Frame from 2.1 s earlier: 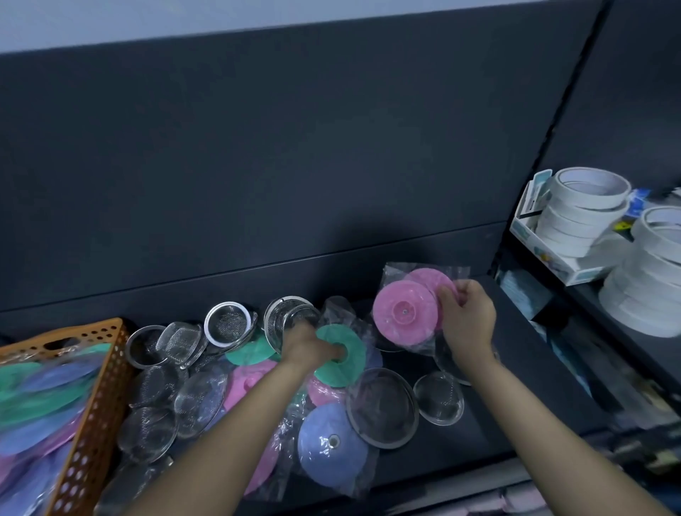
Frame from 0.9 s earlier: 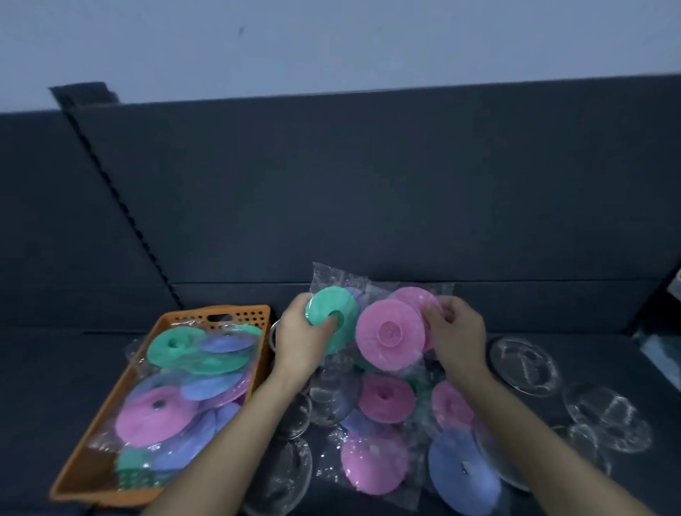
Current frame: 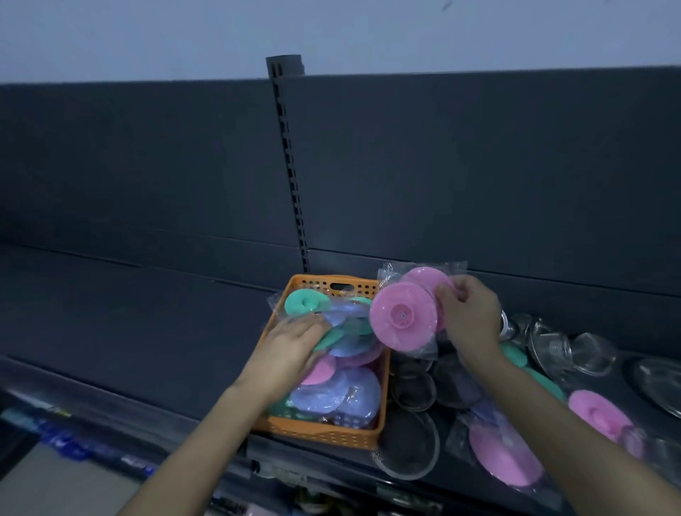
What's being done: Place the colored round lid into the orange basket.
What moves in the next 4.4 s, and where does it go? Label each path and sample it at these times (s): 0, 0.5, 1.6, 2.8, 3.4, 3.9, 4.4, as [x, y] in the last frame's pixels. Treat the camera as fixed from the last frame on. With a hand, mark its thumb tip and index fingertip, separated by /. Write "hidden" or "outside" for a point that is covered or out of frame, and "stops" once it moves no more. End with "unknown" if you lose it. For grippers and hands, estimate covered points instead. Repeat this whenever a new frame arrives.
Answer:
bagged pink lids: [410, 311] [377, 269] [359, 294] stops
bagged green and blue lids: [332, 332] [319, 344] [327, 343] [304, 350] stops
bagged pink lid: [522, 392] [522, 392] [522, 392] [522, 392] [531, 392] [546, 359] [519, 340]
large bagged blue lid: hidden hidden hidden hidden hidden [518, 379] [500, 385]
bunch of green, pink and blue lids: [598, 417] [598, 417] [598, 417] [598, 417] [617, 437] [615, 421] [623, 402]
left hand: [326, 353]/[330, 327] [321, 332]/[325, 319] [352, 342]/[347, 301] [515, 455]/[535, 392] [510, 402]/[528, 371] [515, 367]/[527, 340] [490, 340]/[499, 333]
right hand: [441, 287]/[439, 292] [400, 243]/[398, 241] [375, 315]/[378, 283] [608, 461]/[608, 422] [610, 456]/[607, 420] [603, 483]/[597, 436] [660, 401]/[638, 367]

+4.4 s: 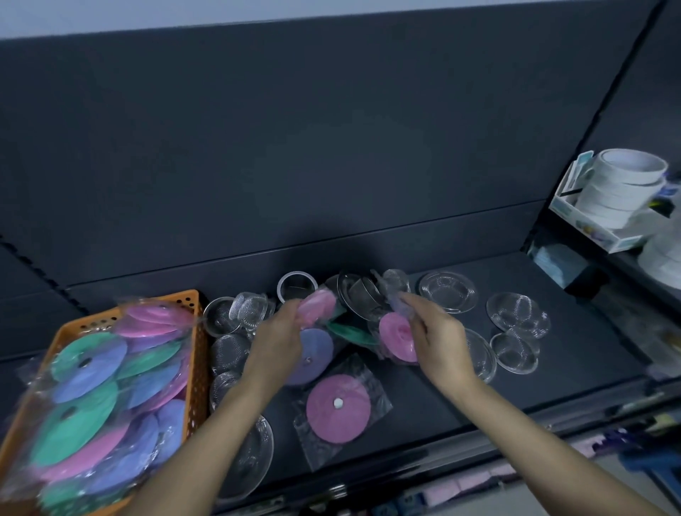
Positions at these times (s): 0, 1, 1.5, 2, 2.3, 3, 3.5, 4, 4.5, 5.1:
bagged pink lid: [316, 306] [292, 295] [204, 284] [49, 347] [54, 375] [54, 399] [45, 412] stops
large bagged blue lid: [310, 355] [301, 343] [220, 334] [78, 394] [72, 428] [54, 465] [52, 498] stops
bunch of green, pink and blue lids: [394, 330] [379, 297] [308, 291] [206, 300] [160, 336] [98, 384] [139, 388] [141, 395] stops
left hand: [289, 318]/[299, 305] [271, 310]/[280, 309] [187, 302]/[190, 283] [26, 369]/[21, 349] [19, 401]/[22, 377] [65, 415]/[49, 363] [86, 421]/[67, 378] [72, 415]/[62, 381] [129, 406]/[117, 370] [283, 394]/[287, 378]
right hand: [418, 316]/[401, 294] [396, 296]/[388, 292] [316, 294]/[314, 298] [211, 302]/[201, 296] [170, 339]/[160, 344] [128, 379]/[49, 348] [151, 389]/[158, 338] [149, 410]/[142, 357] [210, 392]/[219, 358] [345, 417]/[346, 377]

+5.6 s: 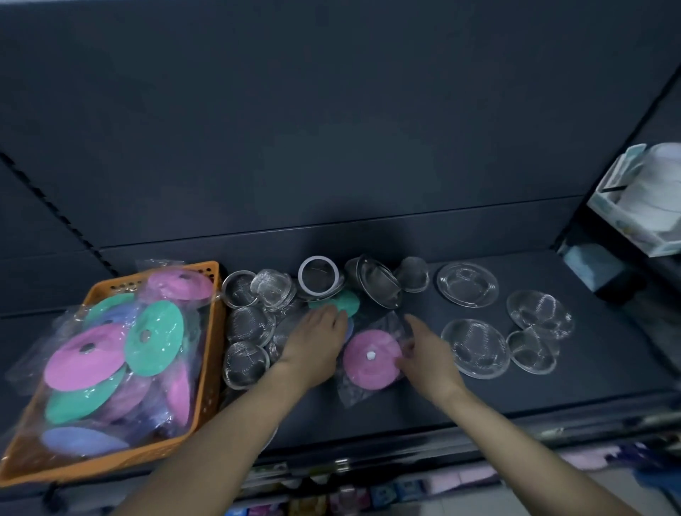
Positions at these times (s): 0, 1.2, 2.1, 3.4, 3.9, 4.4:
orange plastic basket: [126, 372] [126, 372] [126, 372] [126, 372] [110, 375] [128, 370]
small bagged blue lid: [345, 328] [334, 292] [125, 252] outside outside outside
bagged pink lid: [372, 359] [406, 317] [256, 281] [39, 316] outside outside
left hand: [328, 342]/[342, 309] [318, 282]/[324, 291] [144, 244]/[154, 237] [93, 344]/[78, 309] [54, 345]/[15, 325] [78, 350]/[67, 357]
right hand: [406, 359]/[399, 326] [437, 299]/[424, 300] [326, 260]/[309, 251] [137, 363]/[144, 313] [187, 321]/[185, 318] [178, 335]/[179, 331]

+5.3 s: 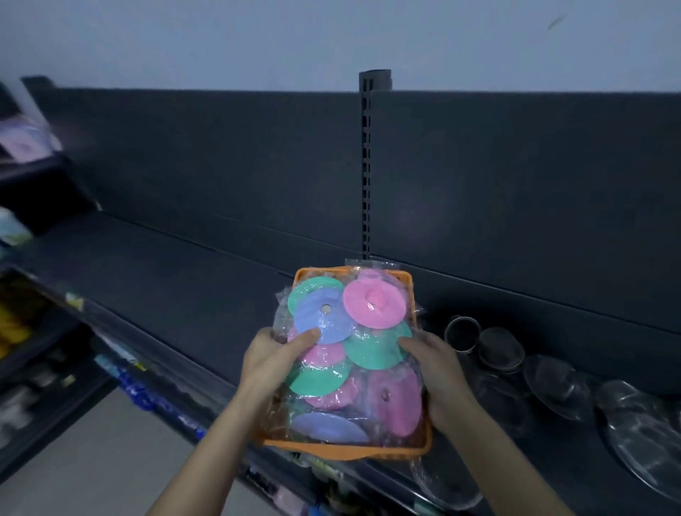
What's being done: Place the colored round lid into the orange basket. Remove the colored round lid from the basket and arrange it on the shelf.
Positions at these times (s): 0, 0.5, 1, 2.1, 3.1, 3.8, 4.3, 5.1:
orange plastic basket: [349, 362] [295, 396] [154, 419] [37, 302] [22, 246] [69, 233] [81, 236] [102, 245]
left hand: [318, 330]/[295, 338] [255, 369]/[228, 378] [104, 398]/[89, 400] outside outside [45, 213]/[47, 219] [66, 215]/[60, 217] [85, 219]/[81, 223]
right hand: [391, 343]/[391, 334] [342, 362]/[334, 357] [206, 388]/[199, 382] [76, 276]/[72, 274] [44, 231]/[48, 232] [83, 221]/[87, 221] [84, 224]/[97, 227] [103, 230]/[113, 236]

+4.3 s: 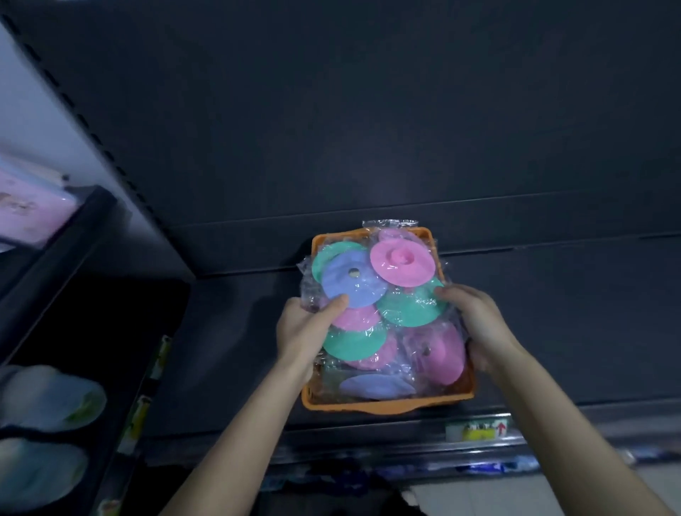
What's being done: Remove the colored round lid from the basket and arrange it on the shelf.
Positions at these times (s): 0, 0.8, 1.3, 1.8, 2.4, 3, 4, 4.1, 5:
orange plastic basket: [383, 320] [441, 316] [451, 316] stops
small bagged blue lid: [354, 279] [354, 279] [354, 279] [432, 266] [389, 245] [265, 290] [246, 306] [247, 299] [241, 289]
bagged pink lid: [402, 262] [402, 262] [402, 262] [470, 254] [467, 246] [340, 265] [312, 294] [312, 289] [296, 274]
left hand: [346, 298]/[337, 306] [402, 287]/[393, 298] [406, 285]/[380, 285] [432, 299]/[397, 241] [361, 250]/[363, 238] [244, 279]/[256, 270] [246, 314]/[252, 285] [247, 307]/[253, 280] [285, 278]/[289, 254]
right hand: [430, 294]/[423, 291] [492, 287]/[480, 291] [501, 281]/[499, 283] [457, 318]/[464, 250] [486, 255]/[483, 260] [380, 259]/[367, 246] [304, 324]/[300, 298] [303, 318]/[301, 291] [320, 276]/[324, 257]

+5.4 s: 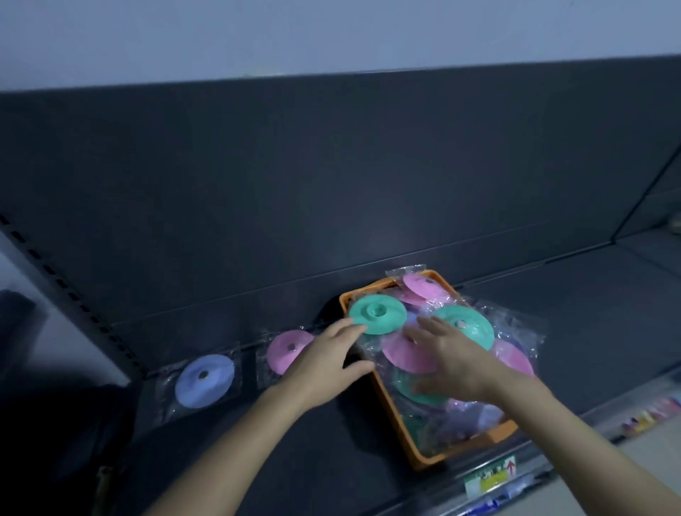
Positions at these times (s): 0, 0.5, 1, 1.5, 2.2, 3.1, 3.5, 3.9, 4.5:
orange plastic basket: [436, 367] [436, 367] [436, 367] [436, 367] [436, 367] [490, 346] stops
bagged pink lids: [425, 286] [425, 286] [425, 286] [414, 284] [316, 341] [319, 373] [321, 385] [311, 420] [312, 411]
bagged pink lid: [410, 349] [431, 302] [376, 298] [336, 300] [304, 309] [308, 335] [312, 340] [307, 377] [306, 371]
left hand: [372, 360]/[367, 319] [394, 319]/[383, 332] [366, 291]/[373, 289] [326, 311]/[326, 298] [307, 321]/[305, 311] [305, 358]/[302, 342] [308, 371]/[302, 350] [287, 405]/[277, 395] [291, 400]/[272, 366]
right hand: [408, 384]/[402, 327] [451, 293]/[444, 300] [396, 324]/[387, 304] [406, 290]/[426, 291] [343, 344]/[323, 330] [407, 337]/[385, 317] [346, 371]/[349, 339] [342, 392]/[344, 398] [338, 380]/[342, 383]

